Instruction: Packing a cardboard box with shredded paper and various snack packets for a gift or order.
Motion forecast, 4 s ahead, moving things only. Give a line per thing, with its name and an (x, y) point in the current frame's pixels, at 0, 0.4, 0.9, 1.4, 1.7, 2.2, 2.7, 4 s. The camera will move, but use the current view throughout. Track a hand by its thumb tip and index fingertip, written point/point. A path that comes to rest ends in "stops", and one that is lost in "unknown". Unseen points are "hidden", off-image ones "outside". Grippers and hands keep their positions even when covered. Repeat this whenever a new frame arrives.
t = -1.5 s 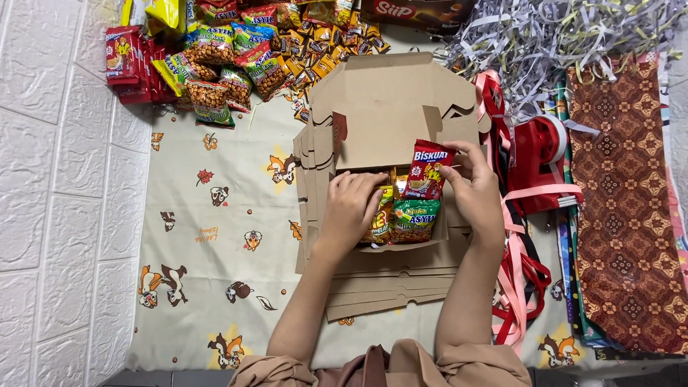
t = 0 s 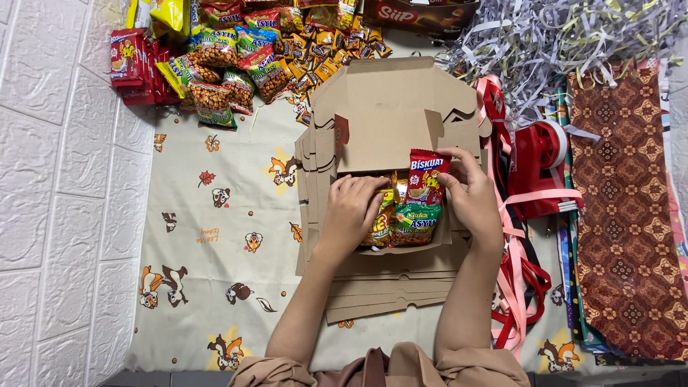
red Biskuat snack packet: (427, 177) (427, 177) (426, 178) (426, 178) (425, 179) (417, 197) (416, 197) (408, 188)
right hand: (438, 173)/(437, 148) (439, 174)/(436, 149) (438, 174)/(435, 149) (438, 173)/(436, 148) (436, 175)/(433, 151) (425, 184)/(424, 171) (414, 195)/(410, 182) (396, 219)/(402, 207)

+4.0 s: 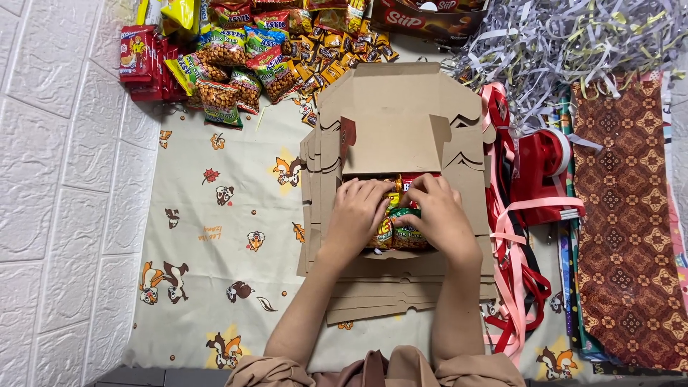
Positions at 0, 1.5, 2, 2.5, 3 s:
right hand: (399, 222)/(405, 210) (407, 221)/(404, 192) stops

